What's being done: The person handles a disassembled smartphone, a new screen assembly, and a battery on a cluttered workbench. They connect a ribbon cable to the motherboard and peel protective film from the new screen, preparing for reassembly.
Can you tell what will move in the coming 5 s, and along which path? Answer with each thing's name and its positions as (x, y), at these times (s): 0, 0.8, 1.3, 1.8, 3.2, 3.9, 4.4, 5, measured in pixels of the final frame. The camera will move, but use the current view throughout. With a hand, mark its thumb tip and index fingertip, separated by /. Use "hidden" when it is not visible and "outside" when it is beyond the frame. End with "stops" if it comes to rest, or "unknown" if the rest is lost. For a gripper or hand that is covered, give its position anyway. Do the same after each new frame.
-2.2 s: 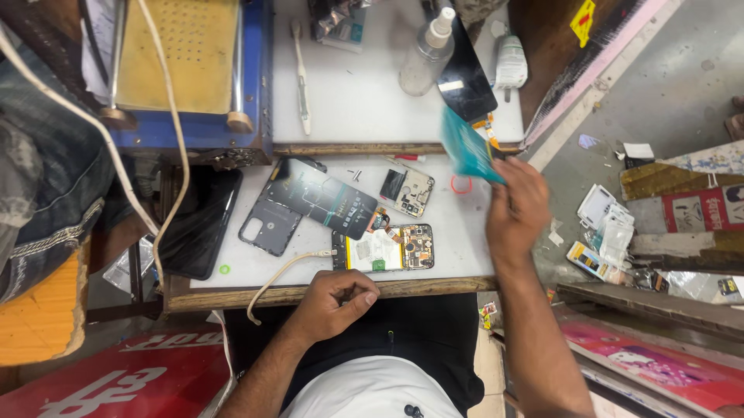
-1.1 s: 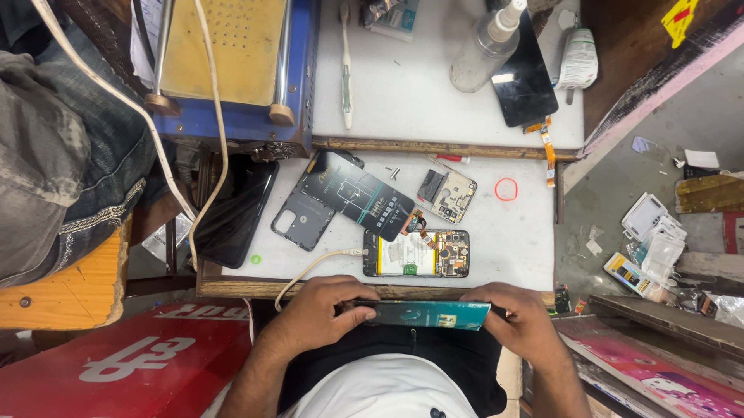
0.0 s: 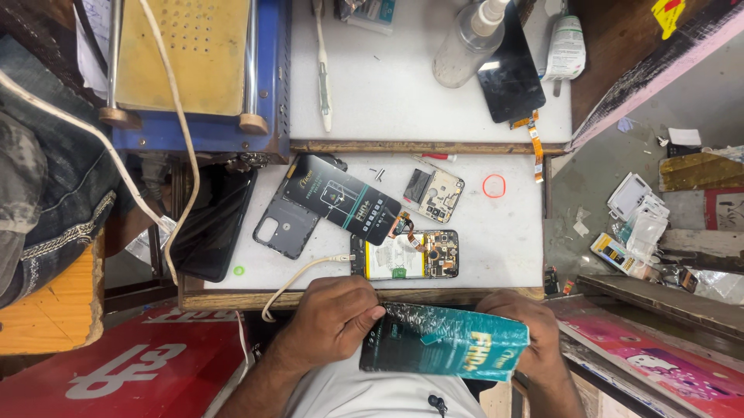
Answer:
teal screen packaging sleeve: (444, 343) (467, 325) (463, 337) (450, 316) (651, 112) (522, 74) stops
off-white charging cable: (296, 275) (296, 275) (296, 275) (296, 275) (296, 275) (336, 267) stops
left hand: (386, 310)/(370, 310) (397, 312)/(381, 303) (396, 320)/(383, 317) (392, 294)/(374, 291) (322, 254)/(314, 243) (331, 271)/(330, 254) (337, 272)/(335, 259) (340, 270)/(337, 255)
right hand: (487, 336)/(485, 323) (506, 319)/(500, 316) (507, 327)/(501, 322) (484, 327)/(483, 312) (619, 188)/(624, 163) (553, 148)/(546, 117) (472, 252)/(457, 240) (463, 253)/(448, 239)

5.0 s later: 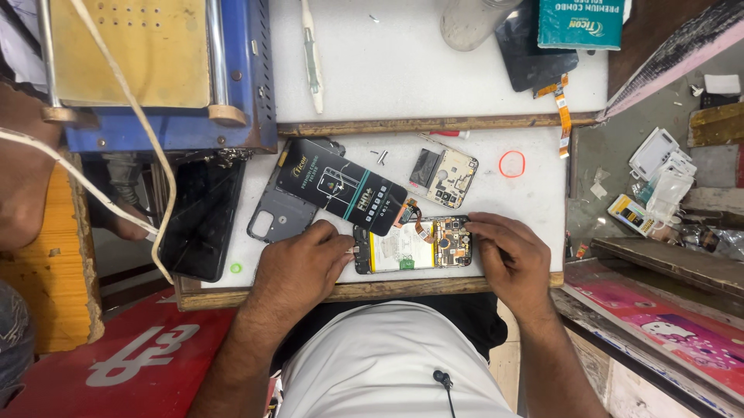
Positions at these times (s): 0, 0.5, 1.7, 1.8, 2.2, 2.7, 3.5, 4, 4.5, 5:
new screen assembly with printed film: (342, 186) (342, 186) (334, 182) (334, 181) (333, 185) (349, 224) (406, 74) (409, 80) stops
phone chassis with motherboard: (413, 244) (414, 241) (406, 245) (407, 245) (406, 246) (414, 249) (408, 248) (416, 248) (411, 264) (427, 259)
white battery with yellow edges: (402, 247) (402, 247) (402, 247) (402, 247) (402, 247) (402, 247) (402, 247) (419, 250) (288, 212) (270, 221)
off-white charging cable: (351, 250) hidden (280, 319) stops
left hand: (352, 262)/(349, 245) (352, 258)/(350, 241) (330, 216)/(370, 176) (331, 217)/(373, 177) (332, 217)/(365, 177) (351, 263)/(378, 205) (408, 117)/(440, 69) (391, 278)/(392, 267) (265, 222)/(251, 220) (251, 224)/(236, 230)
right hand: (488, 238)/(471, 223) (492, 234)/(477, 220) (447, 315)/(474, 247) (440, 318)/(466, 251) (491, 267)/(503, 218) (433, 247)/(444, 236) (472, 235)/(480, 218) (438, 278)/(447, 241) (455, 276)/(469, 252) (478, 252)/(476, 256)

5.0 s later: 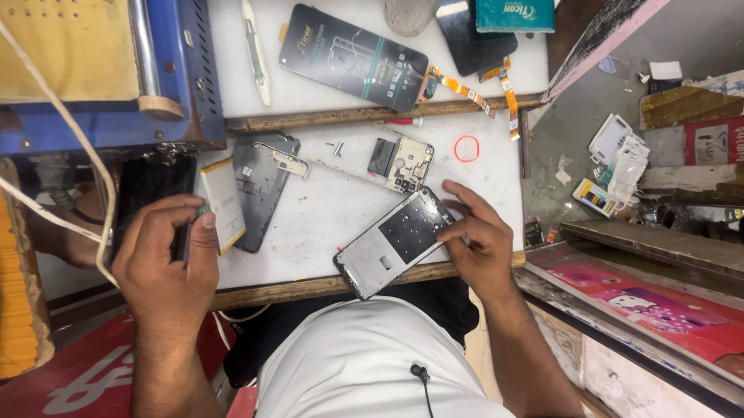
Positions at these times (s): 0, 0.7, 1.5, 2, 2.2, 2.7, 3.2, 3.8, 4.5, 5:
new screen assembly with printed film: (353, 58) (353, 58) (353, 58) (353, 58) (353, 58) (352, 79) (279, 142) (328, 139) (282, 214) (433, 239)
phone chassis with motherboard: (394, 242) (393, 245) (381, 218) (432, 224) (451, 239) (456, 234) (457, 234) (446, 234) (443, 234) (479, 232)
white battery with yellow edges: (222, 204) (269, 193) (270, 219) stops
left hand: (208, 214)/(194, 221) (310, 236)/(300, 215) (392, 261)/(362, 187) (402, 202)/(388, 132) (383, 84)/(350, 14) (377, 39)/(322, 36) (268, 178)/(179, 108) (289, 153)/(316, 78) (301, 270)/(251, 191) (436, 291)/(433, 216)
right hand: (444, 231)/(441, 234) (459, 229)/(452, 221) (442, 220)/(413, 172) (463, 233)/(468, 165) (512, 242)/(497, 160) (506, 247)/(508, 173) (503, 253)/(518, 181) (482, 263)/(501, 186) (486, 262)/(499, 185) (467, 280)/(499, 185)

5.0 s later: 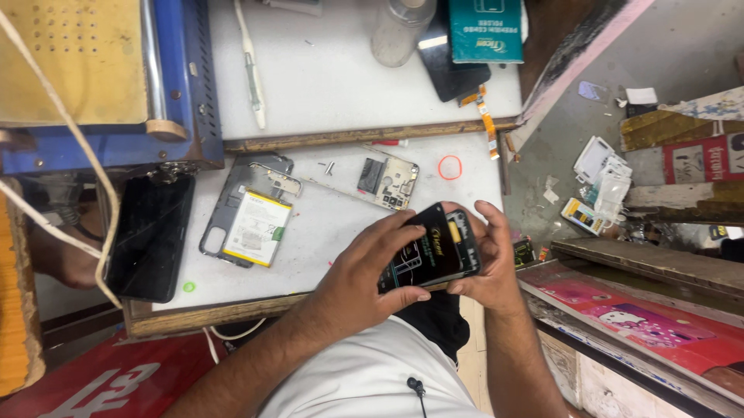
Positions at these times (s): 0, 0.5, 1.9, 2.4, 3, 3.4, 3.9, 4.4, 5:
new screen assembly with printed film: (418, 251) (433, 256) hidden hidden hidden hidden hidden hidden hidden
phone chassis with motherboard: (460, 244) (442, 282) (415, 264) (411, 265) (409, 267) (429, 257) (407, 247) (413, 237) (407, 238)
white battery with yellow edges: (257, 228) (257, 228) (257, 228) (257, 228) (257, 228) (271, 223) (318, 244) (409, 249) (408, 252)
left hand: (423, 300)/(417, 228) (432, 306)/(429, 242) (397, 261)/(413, 234) (391, 264)/(409, 239) (389, 264)/(405, 239) (293, 249)/(262, 199) (326, 287)/(322, 236) (403, 295)/(404, 251) (385, 283)/(418, 247)
right hand: (452, 289)/(478, 200) (452, 286)/(465, 224) (491, 210)/(425, 197) (485, 207)/(420, 199) (471, 202)/(415, 200) (506, 210)/(450, 188) (483, 203)/(434, 180) (480, 212)/(435, 183) (474, 214)/(426, 187)

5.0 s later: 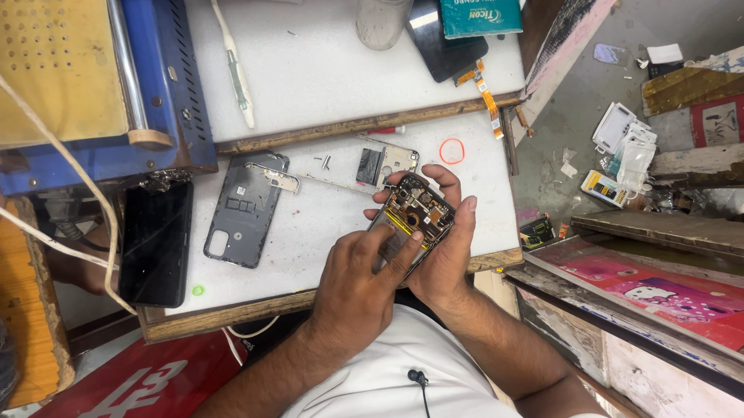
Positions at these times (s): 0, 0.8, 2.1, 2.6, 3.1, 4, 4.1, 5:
new screen assembly with printed film: hidden hidden hidden hidden hidden (388, 218) (391, 221) (452, 213)
phone chassis with motherboard: (408, 226) (429, 236) (462, 220) (463, 218) (456, 221) (366, 287) (371, 292) hidden
white battery with yellow edges: (401, 244) (417, 253) (454, 232) (453, 230) (444, 233) hidden hidden hidden
off-white charging cable: (252, 333) (252, 333) (376, 323) (398, 278) (392, 270) (329, 305) (340, 308) (375, 326)
left hand: (389, 274)/(419, 235) (379, 287)/(390, 254) (381, 343)/(397, 303) (399, 294)/(388, 272) (392, 286)/(380, 268) (342, 252)/(354, 232) (350, 257)/(362, 237) (256, 372)/(258, 367)
right hand: (476, 197)/(425, 171) (497, 187)/(450, 168) (543, 179)/(500, 157) (545, 182)/(504, 159) (540, 192)/(502, 166) (427, 217)/(407, 184) (427, 225)/(388, 198) (500, 187)/(424, 198)

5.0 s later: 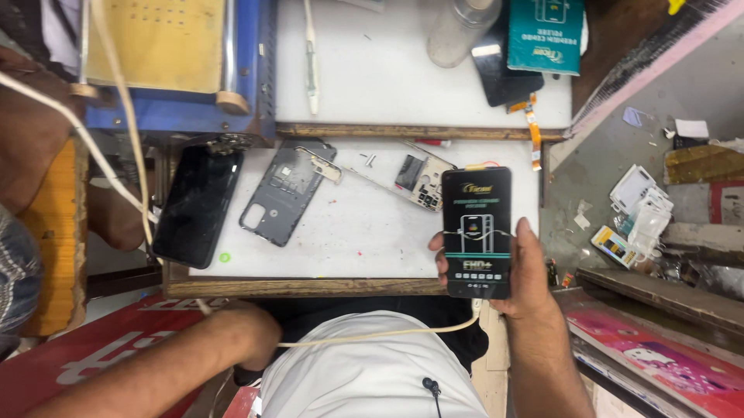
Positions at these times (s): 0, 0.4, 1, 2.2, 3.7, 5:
new screen assembly with printed film: (477, 232) (440, 240) (543, 207) hidden (392, 250) (369, 246)
phone chassis with motherboard: hidden hidden hidden (395, 225) (410, 228) (342, 222)
off-white charging cable: (372, 333) (339, 336) (458, 85) (348, 177) stops
left hand: (249, 355)/(250, 351) (228, 350)/(221, 337) (446, 33)/(435, 16) (390, 250)/(362, 178) (345, 238)/(360, 240) (356, 263)/(336, 255)
right hand: (529, 216)/(450, 214) (477, 228)/(418, 222) (603, 207)/(517, 170) (389, 281)/(404, 200) (425, 195)/(398, 239) (386, 302)/(395, 222)

